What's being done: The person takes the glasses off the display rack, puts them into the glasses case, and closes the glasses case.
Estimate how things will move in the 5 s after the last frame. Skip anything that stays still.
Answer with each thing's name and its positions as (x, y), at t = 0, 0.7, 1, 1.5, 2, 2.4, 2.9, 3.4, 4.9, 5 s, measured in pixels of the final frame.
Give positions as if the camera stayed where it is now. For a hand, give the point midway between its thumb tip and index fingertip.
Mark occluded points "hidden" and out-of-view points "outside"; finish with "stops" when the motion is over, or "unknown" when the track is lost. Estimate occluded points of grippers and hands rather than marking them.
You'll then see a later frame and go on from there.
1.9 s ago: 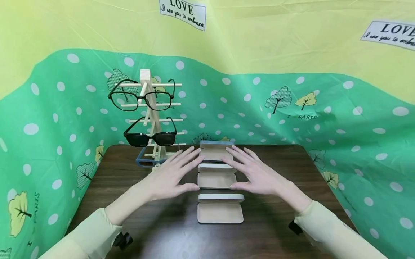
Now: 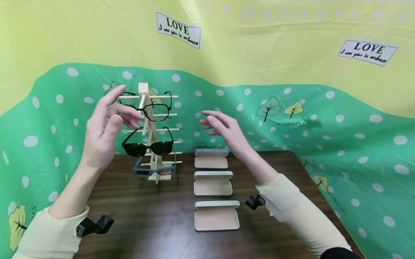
black-framed clear-lens glasses: (141, 109) (141, 109) (141, 109) (141, 109) (140, 110) (142, 110) (140, 107) (149, 103) (207, 148) (209, 150)
left hand: (126, 99) (89, 87) (95, 91) (111, 103) (119, 107) (120, 106) (116, 101) (120, 94) (184, 141) (187, 143)
right hand: (211, 115) (195, 111) (188, 110) (178, 106) (174, 108) (172, 107) (172, 101) (184, 96) (239, 138) (240, 141)

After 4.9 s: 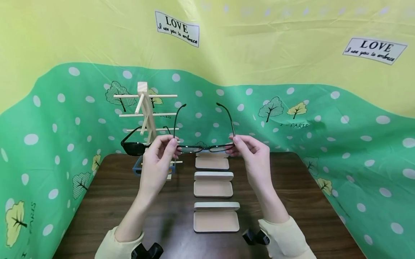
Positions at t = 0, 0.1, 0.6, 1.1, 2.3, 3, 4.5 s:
black-framed clear-lens glasses: (204, 148) (207, 151) (209, 158) (211, 168) (215, 177) (215, 179) (213, 180)
left hand: (182, 141) (185, 143) (190, 150) (193, 159) (198, 170) (198, 172) (197, 173)
right hand: (239, 138) (240, 141) (241, 149) (241, 159) (242, 172) stops

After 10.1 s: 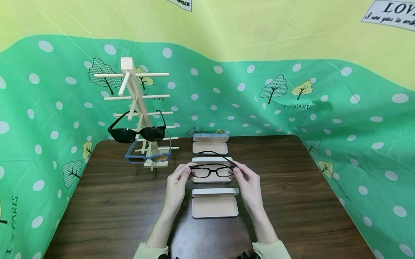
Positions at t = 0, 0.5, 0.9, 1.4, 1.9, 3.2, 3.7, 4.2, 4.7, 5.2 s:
black-framed clear-lens glasses: (213, 170) (213, 171) (213, 170) (213, 170) (213, 170) (213, 182) (214, 188) (216, 194) (216, 199) (215, 201)
left hand: (199, 167) (199, 167) (199, 166) (198, 166) (198, 167) (198, 180) (199, 186) (200, 193) (200, 197) (201, 199)
right hand: (239, 166) (238, 166) (238, 167) (238, 167) (238, 168) (238, 181) (240, 187) (241, 194) (241, 199) (241, 201)

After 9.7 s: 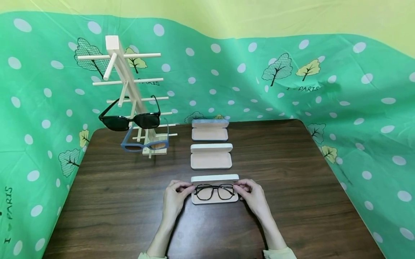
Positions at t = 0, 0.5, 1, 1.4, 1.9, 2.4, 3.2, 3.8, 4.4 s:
left hand: (199, 187) (192, 180) (196, 178) (200, 180) (201, 180) (201, 179) (202, 179) (202, 182) (201, 183)
right hand: (241, 187) (246, 183) (249, 177) (246, 177) (241, 179) (240, 179) (239, 180) stops

